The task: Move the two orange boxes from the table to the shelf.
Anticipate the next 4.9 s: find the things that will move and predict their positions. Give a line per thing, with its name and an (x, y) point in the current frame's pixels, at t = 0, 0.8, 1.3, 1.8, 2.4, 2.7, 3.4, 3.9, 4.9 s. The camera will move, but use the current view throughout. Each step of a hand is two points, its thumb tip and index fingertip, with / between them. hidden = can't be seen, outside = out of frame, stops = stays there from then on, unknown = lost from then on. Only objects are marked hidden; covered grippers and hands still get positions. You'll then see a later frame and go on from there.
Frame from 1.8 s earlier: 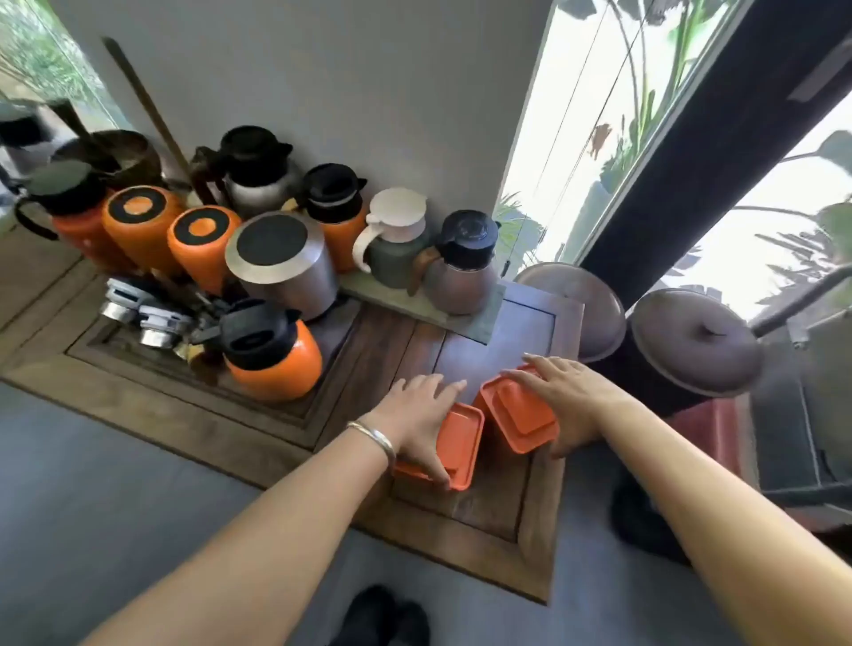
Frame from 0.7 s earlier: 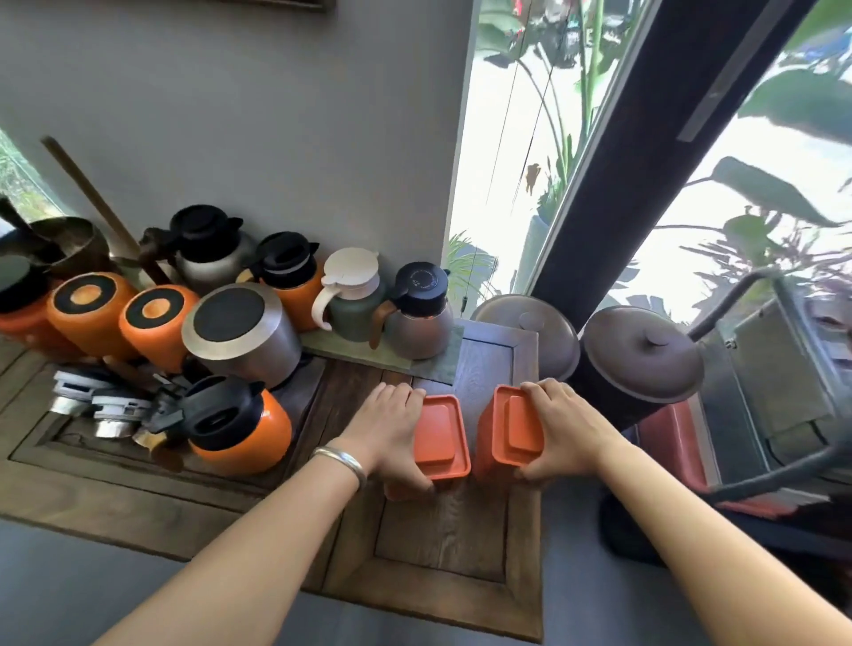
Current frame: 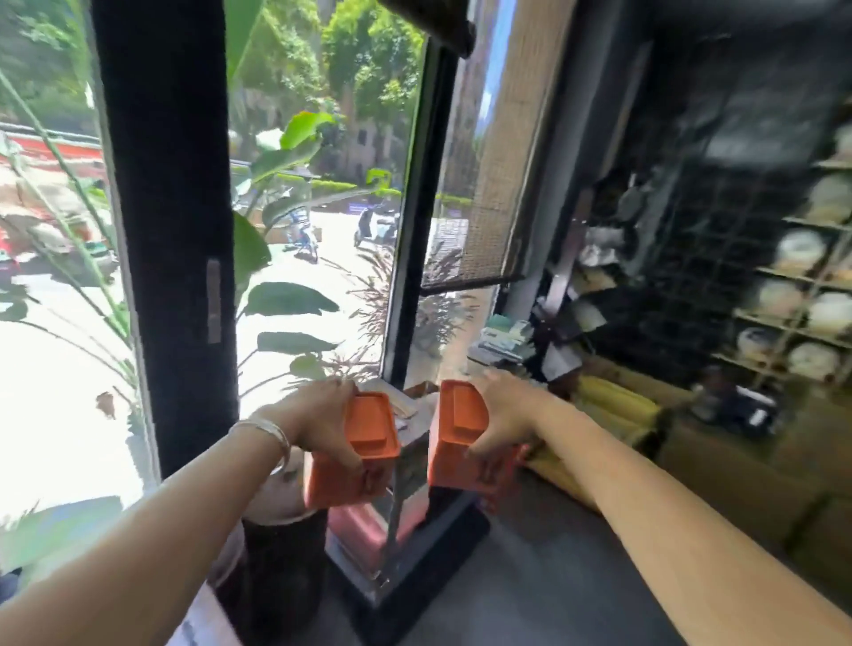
orange tea tin with black characters: (353, 453) (795, 421) (840, 380) outside outside outside outside outside outside
orange tea tin with black characters: (469, 440) outside outside outside outside outside outside outside outside
left hand: (365, 469)/(355, 405) (824, 436)/(799, 381) outside/(844, 354) outside outside outside outside outside outside
right hand: (464, 456)/(465, 394) outside outside outside outside outside outside outside outside

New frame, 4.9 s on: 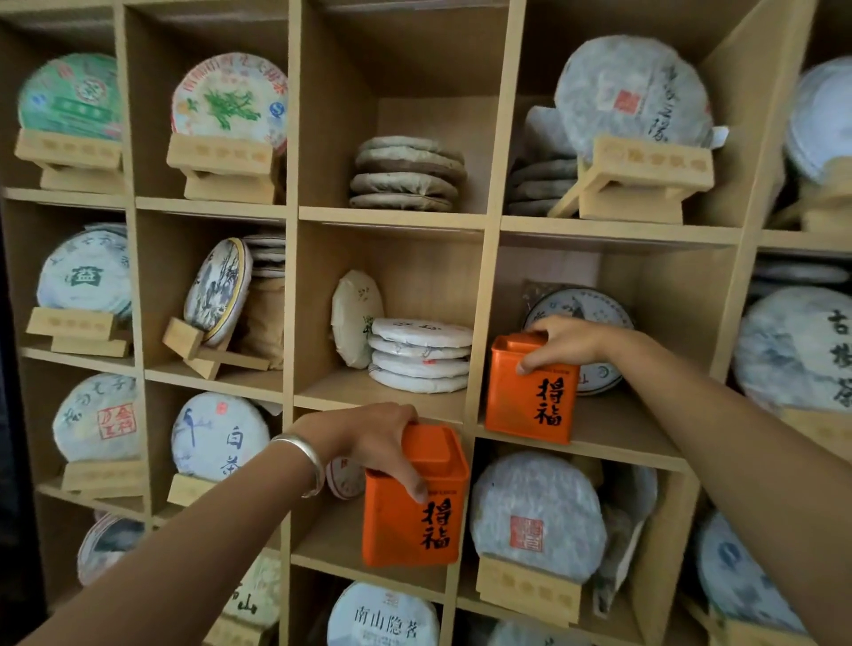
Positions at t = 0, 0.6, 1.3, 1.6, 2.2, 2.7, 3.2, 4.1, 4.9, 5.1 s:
orange tea tin with black characters: (415, 499) (414, 507) (459, 491) (556, 469) (639, 475) (654, 410) (641, 392) (631, 405) (629, 403) (624, 401)
orange tea tin with black characters: (531, 389) (531, 386) (551, 389) stops
left hand: (428, 492)/(428, 430) (425, 498)/(427, 435) (471, 480)/(473, 420) (569, 456)/(568, 392) (658, 465)/(648, 398) (636, 404)/(650, 343) (637, 384)/(649, 331) (630, 390)/(625, 343) (551, 412)/(558, 340) (553, 424)/(564, 342)
right hand: (517, 369)/(520, 350) (513, 365)/(516, 339) (554, 342)/(555, 309) (623, 371)/(610, 337) (679, 469)/(646, 372) (679, 400)/(665, 342) (650, 380)/(631, 330) (629, 400)/(627, 373) (628, 457)/(638, 368) (614, 437)/(632, 354)

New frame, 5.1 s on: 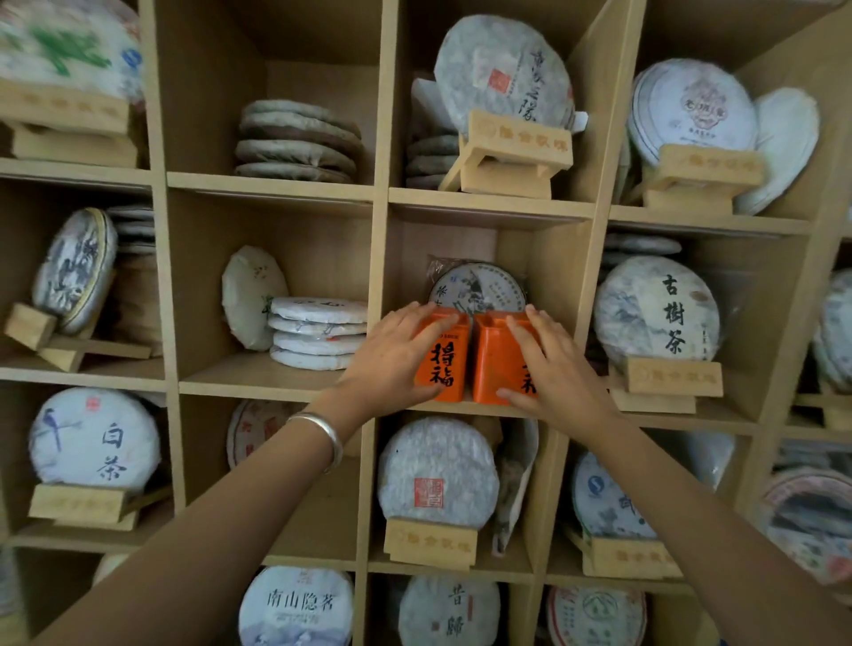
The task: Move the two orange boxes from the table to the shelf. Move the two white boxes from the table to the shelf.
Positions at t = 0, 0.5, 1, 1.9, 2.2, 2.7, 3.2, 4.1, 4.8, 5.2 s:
left hand: (444, 387)/(452, 309) (452, 371)/(456, 312) (457, 368)/(457, 313) (456, 367)/(459, 312) (457, 368)/(458, 315) (457, 368)/(459, 314) (460, 369)/(461, 310) (652, 457)/(672, 403) unknown
right hand: (498, 394)/(512, 319) (501, 373)/(504, 316) (493, 367)/(497, 315) (495, 366)/(498, 317) (497, 367)/(499, 319) (499, 368)/(499, 320) (498, 370)/(499, 313) (771, 494)/(807, 447) unknown

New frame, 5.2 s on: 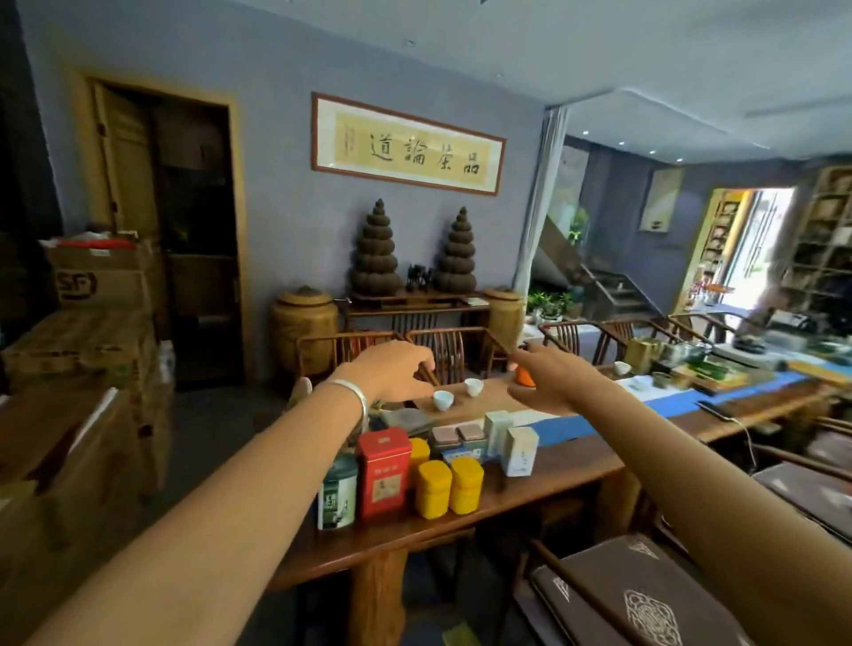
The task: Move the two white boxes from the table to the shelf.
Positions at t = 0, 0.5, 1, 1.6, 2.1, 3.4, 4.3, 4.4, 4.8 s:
greenish-white tea tin: (497, 433) (497, 433) (497, 433) (497, 433) (497, 433) (462, 320) outside outside hidden
pinkish-white tea tin: (519, 452) (519, 452) (519, 452) (519, 452) (519, 452) (489, 338) (61, 463) outside hidden
left hand: (433, 389)/(432, 367) (475, 382)/(469, 368) (476, 364)/(475, 356) (488, 399)/(485, 387) (498, 430)/(489, 402) (469, 318)/(456, 307) outside unknown
right hand: (506, 385)/(507, 360) (521, 383)/(519, 363) (506, 364)/(501, 351) (517, 410)/(512, 391) (527, 444)/(516, 418) (495, 339)/(494, 321) (95, 456)/(45, 386) outside unknown

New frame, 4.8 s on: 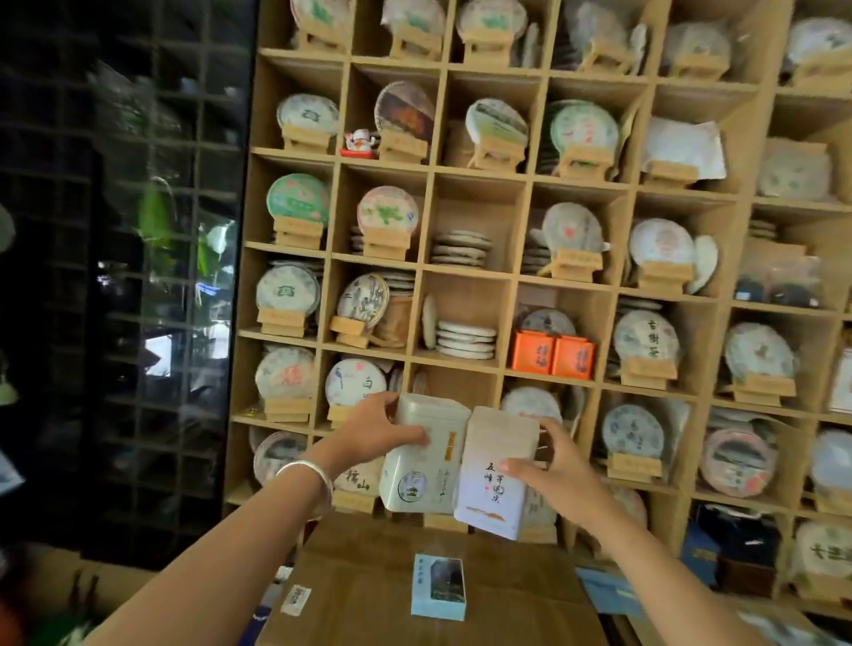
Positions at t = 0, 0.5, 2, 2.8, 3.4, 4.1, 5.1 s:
greenish-white tea tin: (425, 454) (439, 322) (395, 279) (408, 279) (465, 243) (478, 244) (477, 246)
pinkish-white tea tin: (495, 472) (485, 324) (436, 243) (436, 244) (436, 251) (436, 251) (443, 246)
left hand: (428, 441)/(419, 421) (435, 308)/(425, 296) (389, 265)/(391, 260) (403, 265)/(404, 259) (459, 229)/(456, 226) (448, 257)/(447, 244) (456, 229)/(468, 218)
right hand: (497, 464)/(518, 426) (485, 322)/(498, 303) (445, 230)/(454, 225) (446, 225)/(460, 223) (475, 240)/(473, 238) (485, 239)/(487, 239) (487, 249)/(493, 242)

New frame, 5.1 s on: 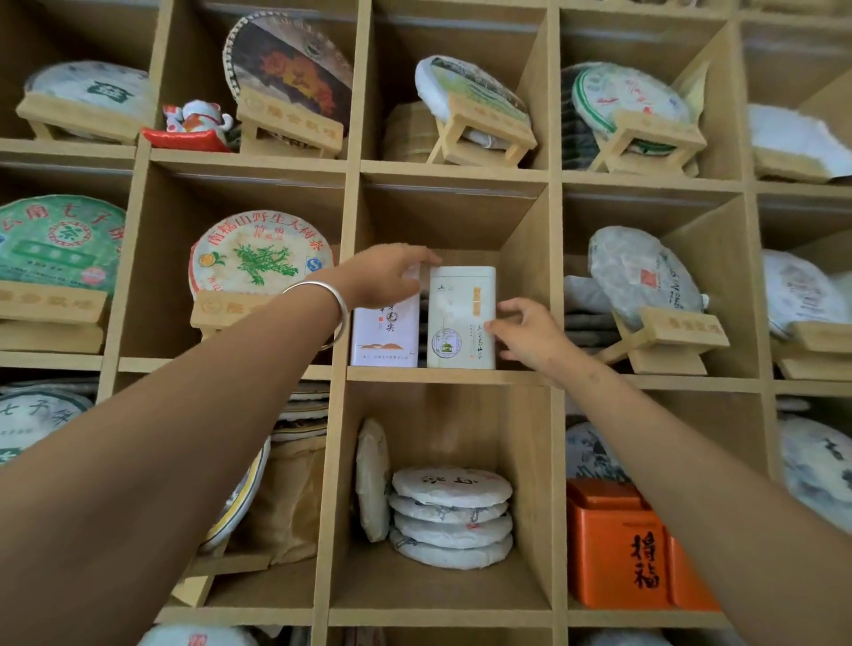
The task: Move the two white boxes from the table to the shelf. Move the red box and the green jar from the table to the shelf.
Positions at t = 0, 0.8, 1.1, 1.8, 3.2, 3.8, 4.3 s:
left hand: (416, 283)/(437, 260) (410, 274)/(424, 234) (381, 404)/(401, 358) (414, 395)/(432, 344) (420, 404)/(436, 349) (517, 482)/(534, 419) outside
right hand: (486, 322)/(494, 306) (483, 323)/(497, 298) (470, 382)/(482, 327) (461, 331)/(468, 315) (464, 333)/(469, 324) (590, 463)/(589, 404) unknown

